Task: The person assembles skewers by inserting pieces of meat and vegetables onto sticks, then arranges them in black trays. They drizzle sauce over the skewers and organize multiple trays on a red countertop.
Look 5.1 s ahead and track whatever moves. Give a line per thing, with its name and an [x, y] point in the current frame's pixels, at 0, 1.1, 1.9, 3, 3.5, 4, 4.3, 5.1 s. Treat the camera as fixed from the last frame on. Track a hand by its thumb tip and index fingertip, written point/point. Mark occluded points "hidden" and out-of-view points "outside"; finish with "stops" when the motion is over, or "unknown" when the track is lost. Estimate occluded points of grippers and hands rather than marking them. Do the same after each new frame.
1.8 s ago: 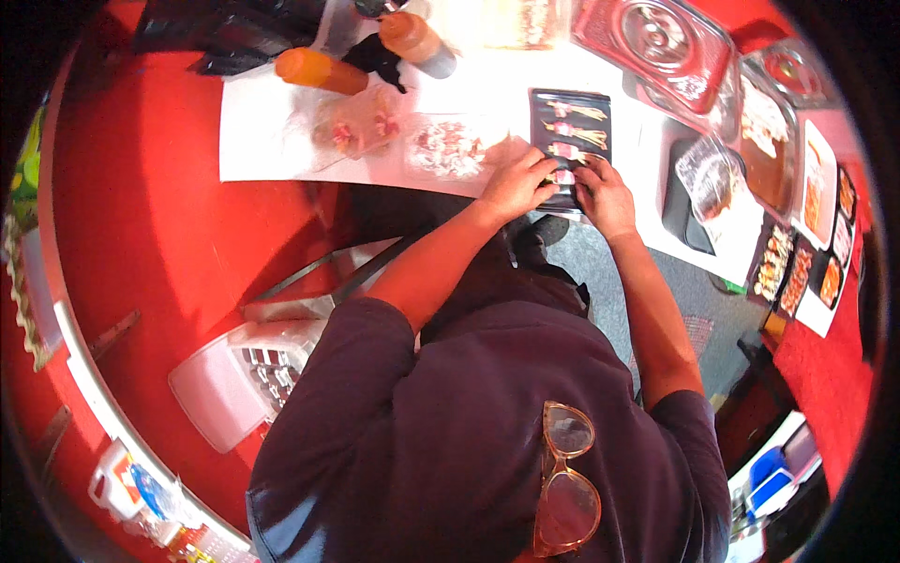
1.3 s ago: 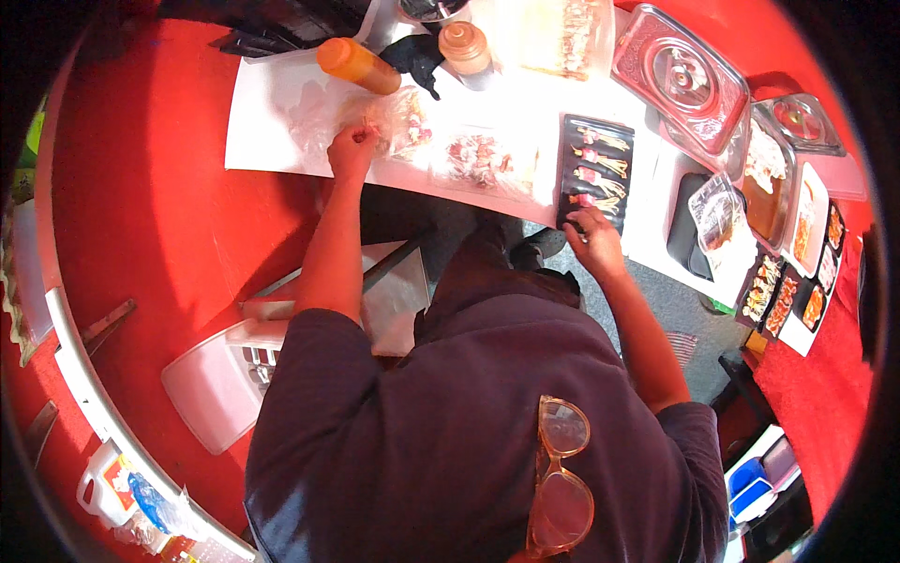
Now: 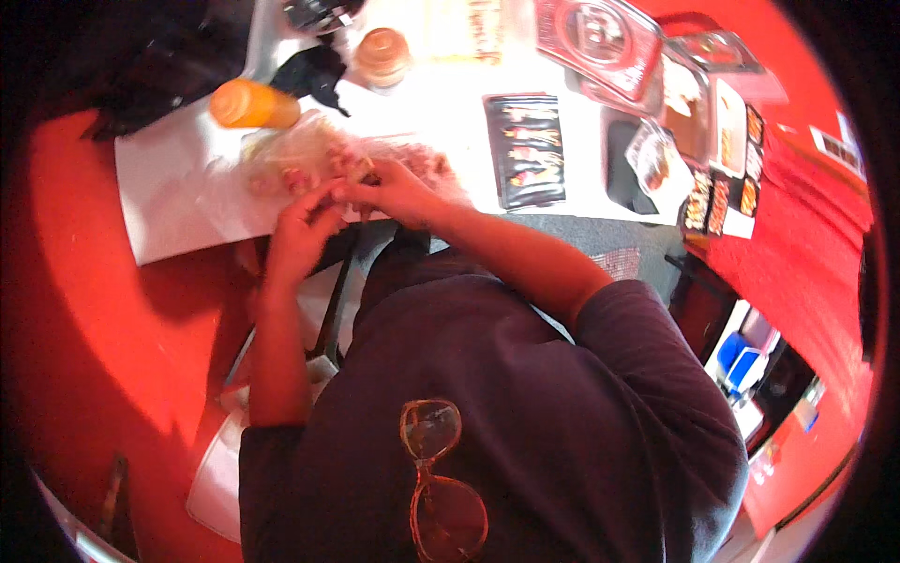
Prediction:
black tray of bacon-wrapped enoki rolls: [526, 151] [547, 152] stops
orange sauce squeeze bottle: [256, 106] [256, 106] [256, 106] [258, 101] [270, 144] [550, 205] [547, 218] [559, 260]
clear plastic bag of enoki rolls: [298, 162] [321, 158] stops
bacon-wrapped enoki roll: [357, 180] [550, 196] [541, 196] stops
left hand: [344, 207]/[346, 186] [530, 190]/[527, 180] [445, 137]/[417, 116] [292, 95]/[234, 101] [324, 145]/[277, 104] [501, 218]/[495, 196] [472, 199]/[465, 180] [459, 194]/[454, 176]
right hand: [347, 191]/[350, 196] [544, 196]/[543, 188] [561, 183]/[561, 171] [582, 219]/[585, 212] [460, 221]/[463, 158] [532, 227]/[560, 203] [531, 214]/[553, 200] [545, 257]/[565, 240]

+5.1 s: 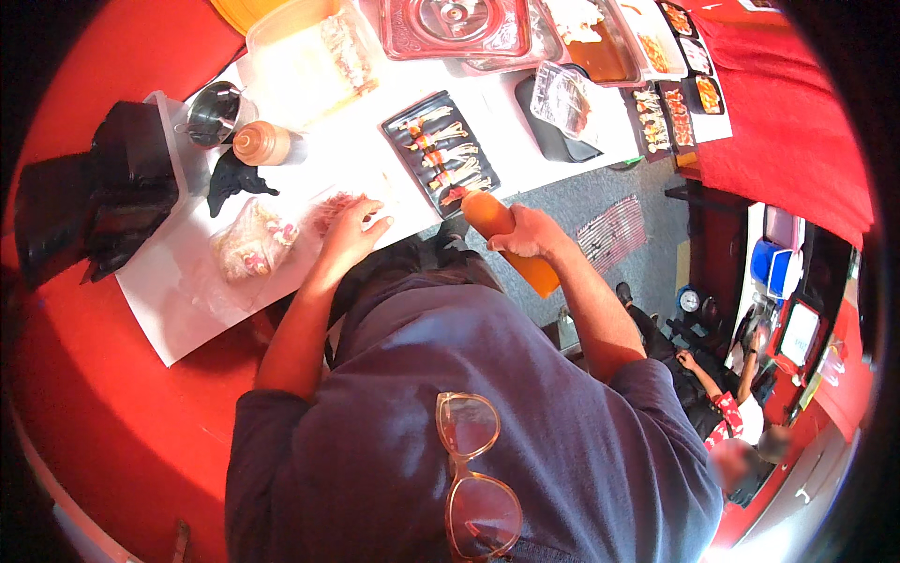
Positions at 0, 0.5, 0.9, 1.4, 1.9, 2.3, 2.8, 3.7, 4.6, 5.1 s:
orange sauce squeeze bottle: [509, 242] [499, 244] [500, 243] [505, 240] [478, 179] [517, 237] [489, 171] [490, 184] [475, 187] [299, 156]
left hand: [390, 221]/[381, 206] [390, 224]/[381, 210] [387, 227]/[378, 213] [386, 226]/[376, 212] [380, 224]/[372, 209] [380, 224]/[373, 209] [376, 224]/[370, 209] [378, 216]/[374, 204] [340, 226]/[335, 213] [320, 254]/[313, 242]
right hand: [493, 245]/[514, 220] [487, 249]/[508, 223] [485, 246]/[509, 220] [490, 242]/[513, 215] [460, 182]/[490, 158] [502, 236]/[526, 212] [476, 173]/[501, 150] [477, 185]/[502, 164] [451, 210]/[479, 161] [299, 180]/[305, 135]

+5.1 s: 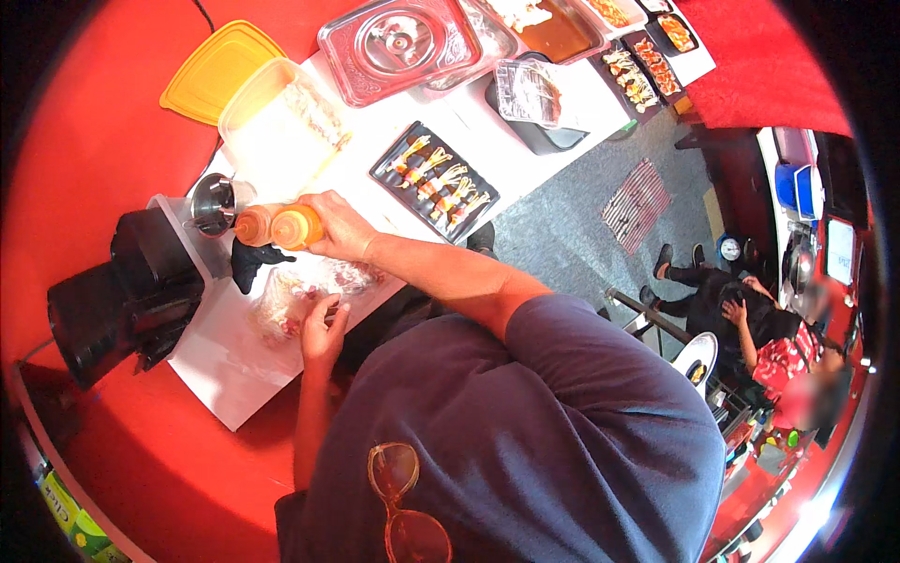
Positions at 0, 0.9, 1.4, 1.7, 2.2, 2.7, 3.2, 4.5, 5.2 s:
black tray of bacon-wrapped enoki rolls: [435, 182] [428, 181] [477, 207] [552, 220] [645, 168] [680, 134] [688, 98] [616, 111] [591, 100]
left hand: [346, 307]/[338, 297] [387, 265]/[384, 253] [401, 266]/[397, 254] [422, 246]/[417, 236] [608, 148]/[598, 136] [651, 105]/[652, 107] [663, 80]/[662, 80] [587, 79]/[564, 79] [586, 111]/[561, 105]
right hand: [305, 247]/[297, 206] [475, 205]/[476, 208] [527, 223]/[525, 220] [599, 245]/[596, 241] [683, 189]/[680, 181] [706, 151]/[705, 149] [709, 111]/[707, 109] [632, 145]/[628, 140] [611, 136]/[609, 138]

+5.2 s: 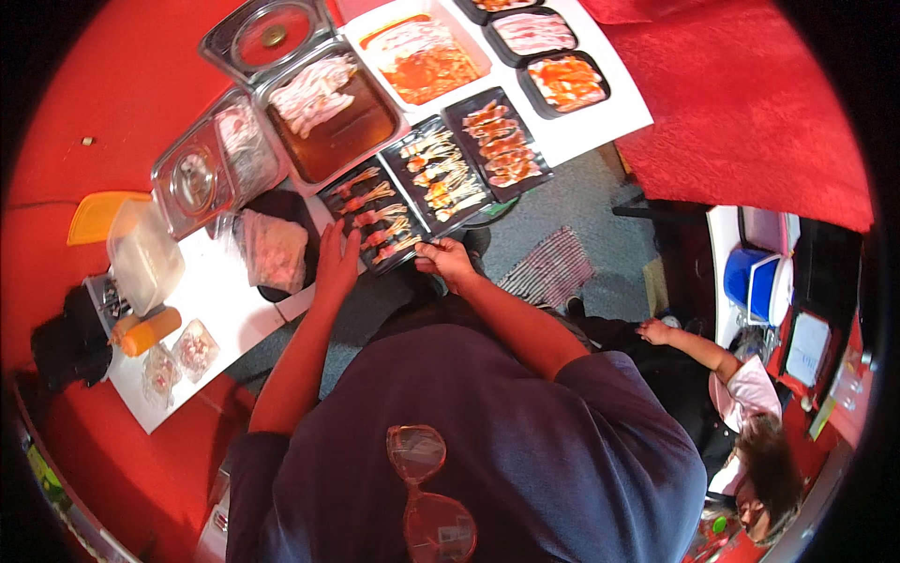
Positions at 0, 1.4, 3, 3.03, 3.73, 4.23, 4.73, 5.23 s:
black tray of pork slices with orange sauce: [565, 82] [565, 82] [565, 82] [565, 82] [552, 87] [620, 81] [608, 86] [625, 74]
black tray of plain pork belly slices: [533, 34] [533, 34] [533, 34] [533, 34] [533, 34] [533, 34] [518, 43] [573, 50]
left hand: [355, 235]/[343, 221] [518, 178]/[515, 174] [506, 139]/[498, 140] [516, 129]/[505, 128] [510, 96]/[497, 102] [565, 75]/[548, 79] [490, 52]/[487, 66] [554, 58]/[540, 69]
right hand: [425, 245]/[424, 245] [606, 97]/[606, 100] [637, 132]/[631, 132] [635, 120]/[629, 121] [583, 91]/[584, 94] [647, 92]/[646, 93] [638, 90]/[638, 93] [638, 62]/[632, 65]

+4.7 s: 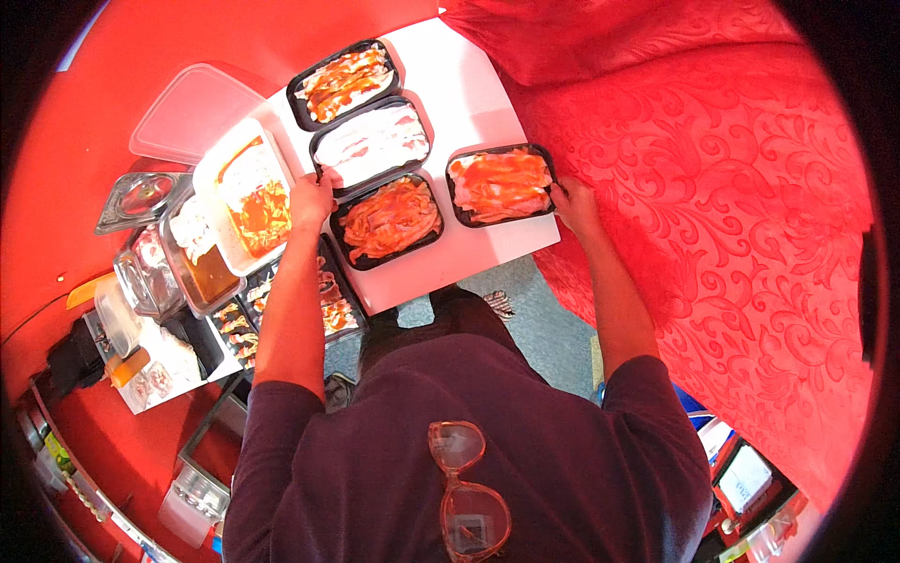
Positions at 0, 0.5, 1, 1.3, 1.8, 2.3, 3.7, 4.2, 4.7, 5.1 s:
black tray of plain pork belly slices: [370, 145] [432, 153] [496, 182] [492, 177] [496, 182] [496, 182] hidden hidden hidden hidden
black tray of pork slices with red-brown sauce: [345, 82] [345, 82] [345, 82] [345, 82] [343, 86] [439, 141] [492, 172] stops
left hand: [327, 174]/[329, 188] [384, 184]/[375, 196] [453, 205]/[440, 214] [445, 192]/[432, 197] [298, 114]/[296, 127] [378, 161]/[372, 163] [419, 228]/[415, 221] [282, 311]/[279, 300] [303, 251]/[299, 234] [311, 239]/[311, 235]
right hand: [553, 184]/[557, 186] [541, 155]/[540, 154] [548, 179]/[552, 183] [543, 173]/[547, 177] [551, 175]/[546, 176] [555, 165]/[542, 174] [581, 150]/[574, 144] [405, 320]/[403, 316] [369, 323]/[366, 320] [379, 317]/[375, 314]

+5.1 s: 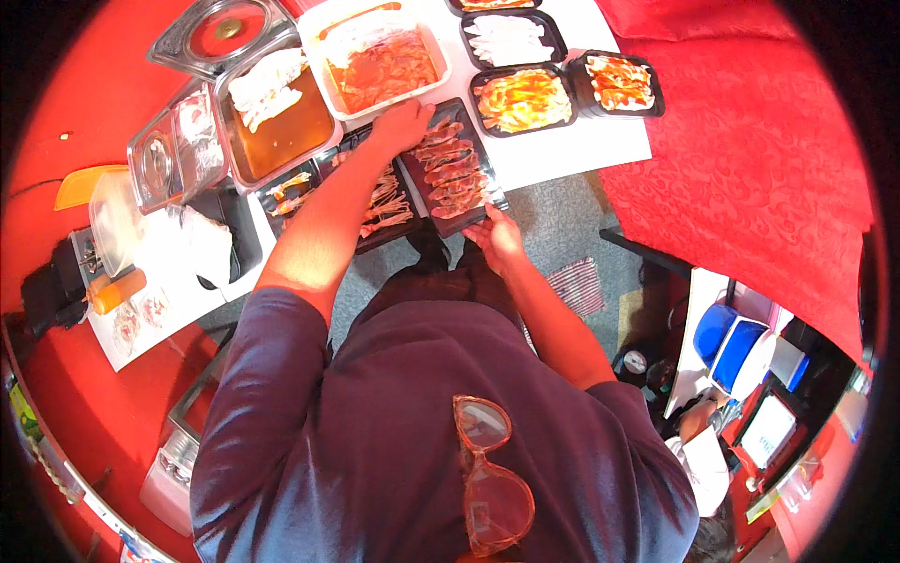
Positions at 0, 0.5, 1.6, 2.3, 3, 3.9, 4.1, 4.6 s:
left hand: [430, 107]/[418, 111] [438, 106]/[428, 109] [331, 264]/[337, 264] [359, 266]/[366, 261] [354, 259]/[360, 258] [357, 256]/[365, 251] [358, 256]/[368, 253] [307, 282]/[308, 276]
right hand: [488, 205]/[477, 206] [484, 205]/[475, 204] [457, 237]/[448, 233] [414, 228]/[415, 226] [412, 232]/[409, 226] [417, 229]/[418, 225] [419, 225]/[418, 224] [440, 243]/[434, 240]

